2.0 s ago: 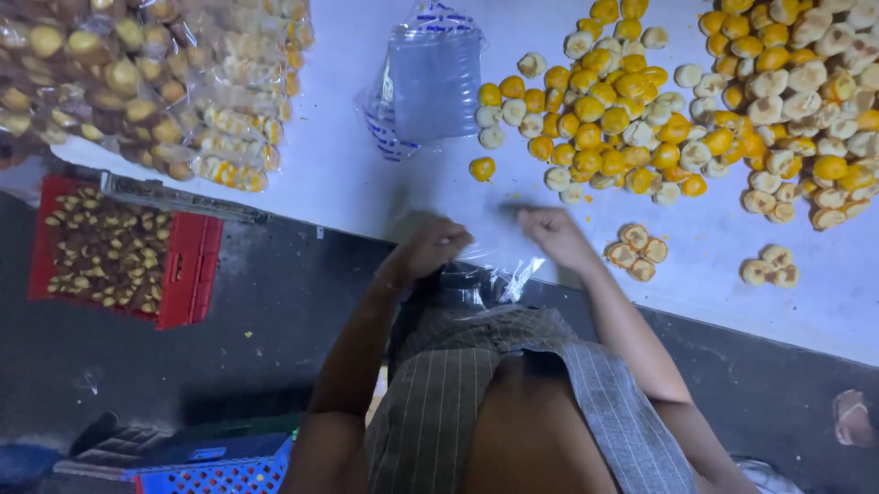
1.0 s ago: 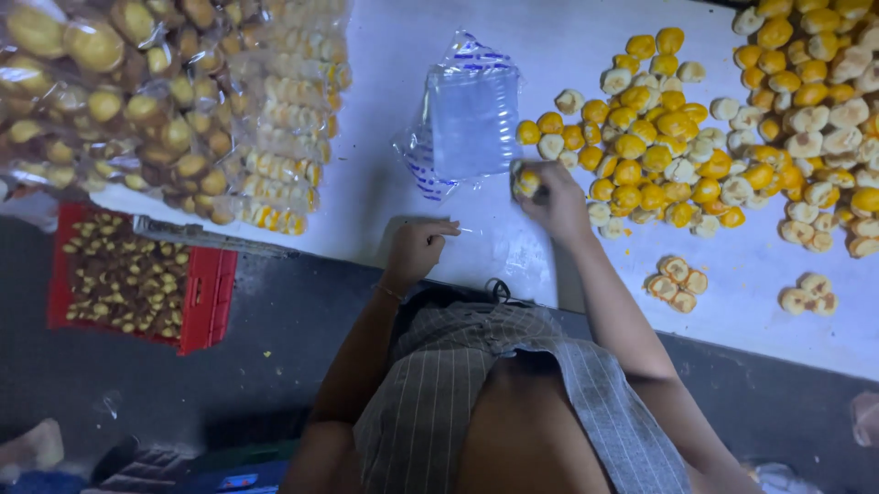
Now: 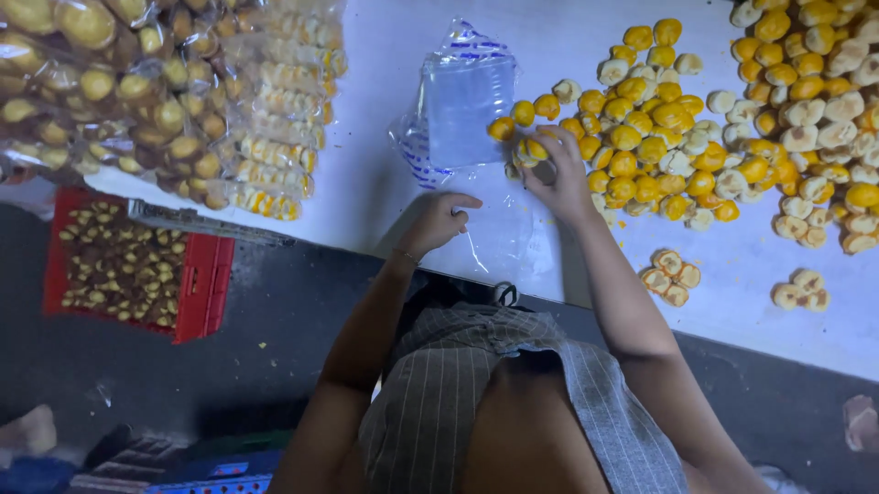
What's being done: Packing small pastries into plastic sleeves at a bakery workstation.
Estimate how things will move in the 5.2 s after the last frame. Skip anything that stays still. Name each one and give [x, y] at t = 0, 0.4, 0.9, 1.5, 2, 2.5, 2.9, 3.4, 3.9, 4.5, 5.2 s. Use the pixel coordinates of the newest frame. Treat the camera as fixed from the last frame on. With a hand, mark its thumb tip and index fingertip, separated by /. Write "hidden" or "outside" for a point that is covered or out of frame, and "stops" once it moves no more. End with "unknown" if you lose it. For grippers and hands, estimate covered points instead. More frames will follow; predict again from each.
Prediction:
clear plastic sleeve: [494, 236] [519, 259] [572, 284] [542, 253] [444, 163] outside outside hidden hidden hidden hidden
clear plastic sleeve: hidden hidden hidden hidden hidden hidden hidden hidden hidden [516, 236] [478, 213]
stack of small yellow pastries: [530, 151] [518, 217] [561, 268] [531, 267] [420, 180] outside outside hidden hidden hidden hidden
small round pastry: hidden hidden [610, 227] [580, 243] hidden hidden hidden hidden hidden hidden hidden
left hand: [460, 213]/[479, 203] [490, 232]/[498, 218] [536, 255]/[515, 209] [531, 218]/[539, 224] [394, 124]/[411, 125] [325, 85]/[326, 76] [484, 148]/[479, 154] [469, 155]/[480, 144] [483, 145]/[485, 135] [520, 235]/[522, 232] [426, 212]/[450, 204]
right hand: [523, 163]/[531, 130] [509, 232]/[510, 194] [568, 311]/[548, 260] [581, 251]/[593, 242] [525, 158]/[556, 126] outside outside [489, 150]/[492, 144] [488, 156]/[489, 115] [517, 174]/[514, 171] [557, 140]/[570, 117]

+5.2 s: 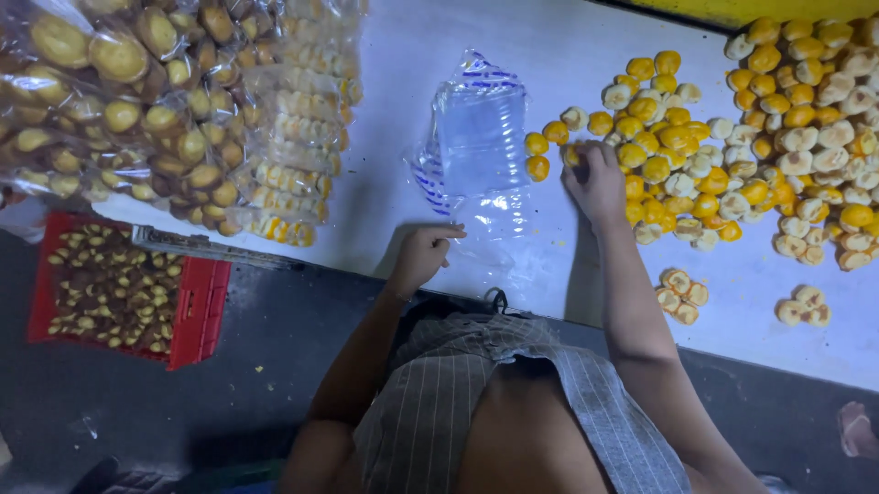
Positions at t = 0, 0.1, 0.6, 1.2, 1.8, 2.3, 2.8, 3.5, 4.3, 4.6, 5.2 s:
clear plastic sleeve: [492, 242] [490, 241] [512, 237] [543, 263] [536, 249] [544, 252] [529, 242] [472, 198] outside outside hidden
stack of small yellow pastries: [573, 156] [562, 157] [581, 107] hidden hidden [522, 268] [517, 253] [456, 205] outside outside hidden
small round pastry: hidden hidden hidden hidden hidden [605, 220] [533, 219] [471, 169] hidden hidden hidden
left hand: [440, 241]/[463, 233] [444, 238]/[468, 231] [472, 232]/[496, 219] [559, 248]/[541, 236] [572, 228]/[572, 225] [518, 234]/[525, 238] [532, 209]/[531, 220] [463, 162]/[465, 168] [345, 127]/[346, 125] [500, 225]/[515, 222] [523, 237]/[523, 202]
right hand: [565, 168]/[578, 148] [552, 166]/[569, 149] [568, 131]/[580, 97] [552, 264]/[546, 228] [550, 244]/[549, 227] [589, 218]/[613, 205] [540, 226]/[538, 215] [472, 182]/[484, 169] outside outside [522, 225]/[521, 214]

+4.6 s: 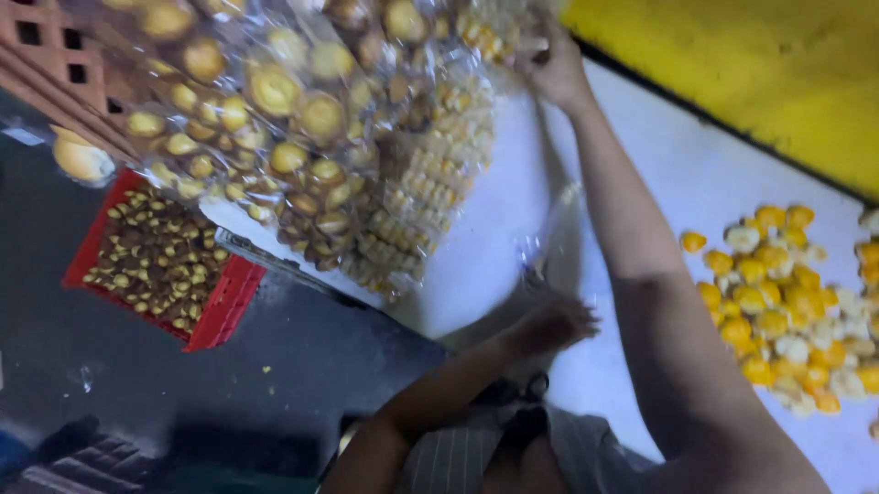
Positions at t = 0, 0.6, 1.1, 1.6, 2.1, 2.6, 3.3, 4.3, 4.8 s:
clear plastic sleeve: hidden [613, 348] [626, 414] [630, 431] [621, 417] [631, 405] [653, 425] [637, 440] [638, 410]
stack of small yellow pastries: hidden hidden hidden [748, 357] [774, 356] [747, 363] [774, 401] [618, 435] [625, 412]
left hand: [582, 330]/[599, 332] [618, 363]/[628, 328] [593, 379]/[604, 373] [590, 408]/[615, 402] [575, 382]/[603, 378] [599, 358]/[623, 364] [643, 382]/[659, 380] [620, 391]/[629, 397] [626, 357]/[633, 362]
right hand: [507, 56]/[531, 5] [617, 348]/[619, 336] [704, 413]/[706, 409] [736, 357]/[760, 350] [760, 355]/[794, 354] [718, 365]/[766, 367] [740, 402]/[789, 404] [667, 451]/[660, 415] [655, 398]/[666, 395]

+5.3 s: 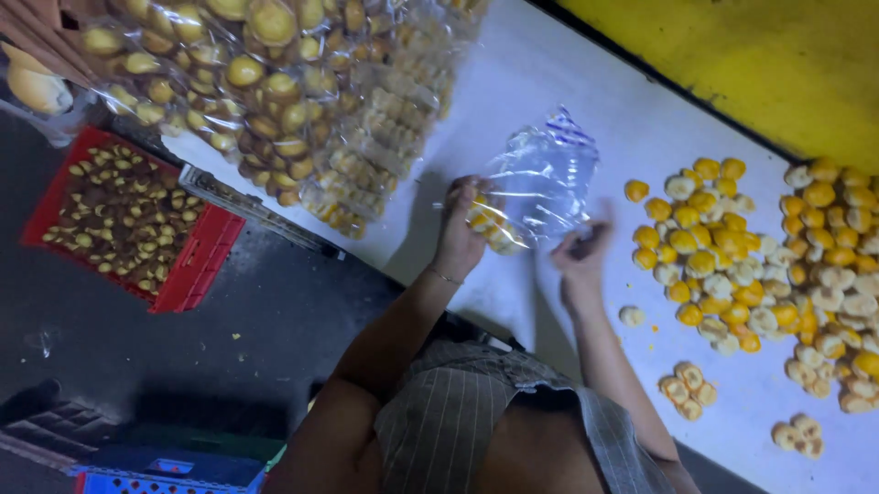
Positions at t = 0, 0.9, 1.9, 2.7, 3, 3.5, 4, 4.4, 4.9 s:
clear plastic sleeve: [515, 217] [446, 1] hidden hidden hidden hidden hidden hidden hidden
clear plastic sleeve: hidden hidden [599, 371] [581, 363] [571, 351] [546, 327] [563, 315] [568, 332] [597, 337]
stack of small yellow pastries: [492, 225] [437, 1] hidden hidden hidden hidden hidden hidden hidden
stack of small yellow pastries: hidden hidden hidden [694, 298] [685, 297] [640, 249] [681, 273] [636, 278] [587, 328]
left hand: [474, 186]/[478, 183] [522, 218]/[528, 214] [569, 343]/[555, 353] [548, 331]/[567, 333] [545, 320]/[565, 323] [530, 286]/[551, 290] [555, 284]/[573, 286] [589, 291]/[596, 286] [578, 305]/[579, 278]
right hand: [557, 240]/[602, 214] [465, 38]/[483, 8] [629, 364]/[639, 378] [681, 303]/[706, 295] [670, 296]/[700, 290] [622, 260]/[647, 246] [655, 275]/[692, 272] [618, 297]/[658, 268] [586, 357]/[580, 316]

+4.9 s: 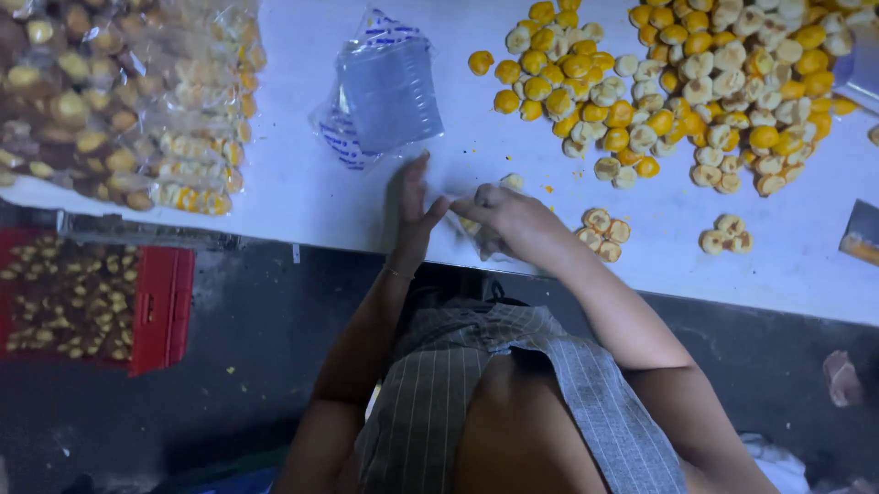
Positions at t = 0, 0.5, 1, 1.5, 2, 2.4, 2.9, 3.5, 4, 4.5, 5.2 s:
clear plastic sleeve: [483, 226] [464, 208] [428, 179] [296, 95] outside hidden hidden hidden hidden hidden hidden
clear plastic sleeve: hidden hidden hidden hidden hidden [406, 139] [475, 192] [454, 260] [452, 229] [438, 206] [472, 197]
stack of small yellow pastries: [471, 222] [454, 224] [420, 195] [293, 99] outside hidden hidden hidden hidden hidden hidden
stack of small yellow pastries: hidden hidden hidden hidden hidden hidden hidden [569, 81] [498, 97] [546, 91] [469, 160]
left hand: [443, 201]/[443, 177] [430, 181]/[446, 193] [399, 151]/[405, 154] [264, 79]/[250, 76] [418, 145]/[415, 142] [401, 133]/[401, 137] [457, 185]/[462, 174] [413, 235]/[430, 225] [410, 216]/[433, 204] [396, 185]/[420, 174] [460, 165]/[473, 151]
right hand: [481, 250]/[459, 213] [558, 126]/[565, 109] [466, 161]/[461, 129] [305, 77]/[317, 83] outside [409, 153]/[410, 121] [459, 134]/[454, 130] [558, 92]/[564, 77] [495, 109]/[505, 87] [536, 107]/[572, 79] [473, 180]/[466, 142]

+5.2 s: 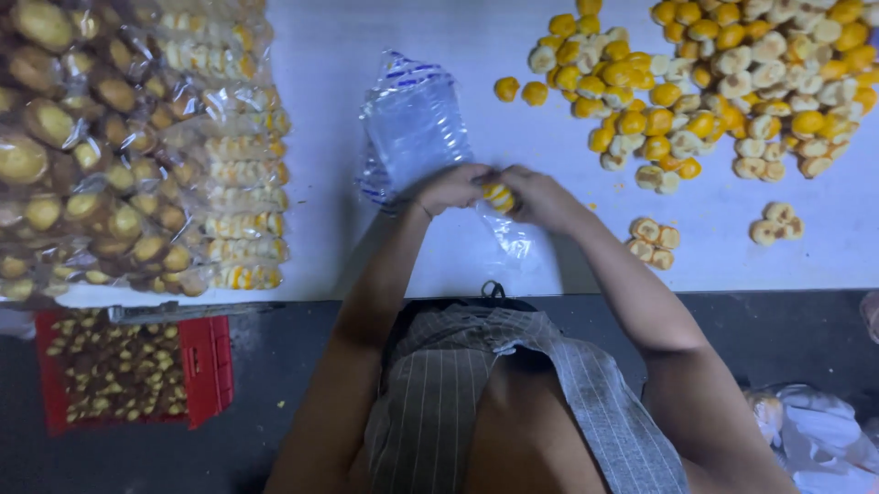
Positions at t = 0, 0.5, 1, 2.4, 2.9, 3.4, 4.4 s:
clear plastic sleeve: [505, 231] [527, 241] [515, 247] [213, 81] stops
clear plastic sleeve: hidden hidden hidden hidden [460, 175] [530, 252] [509, 269]
stack of small yellow pastries: [499, 196] [513, 246] [497, 265] [211, 84] stops
stack of small yellow pastries: hidden hidden hidden hidden hidden [621, 134] [579, 150]
left hand: [487, 198]/[497, 179] [494, 224]/[481, 199] [473, 234]/[486, 228] [421, 185]/[424, 181] [453, 173]/[452, 167] [493, 230]/[504, 219] [468, 270]/[486, 257]
right hand: [505, 214]/[493, 178] [537, 283]/[511, 228] [556, 221]/[567, 205] [228, 56]/[222, 28] [470, 174]/[464, 168] [618, 143]/[612, 126] [567, 160]/[585, 142]

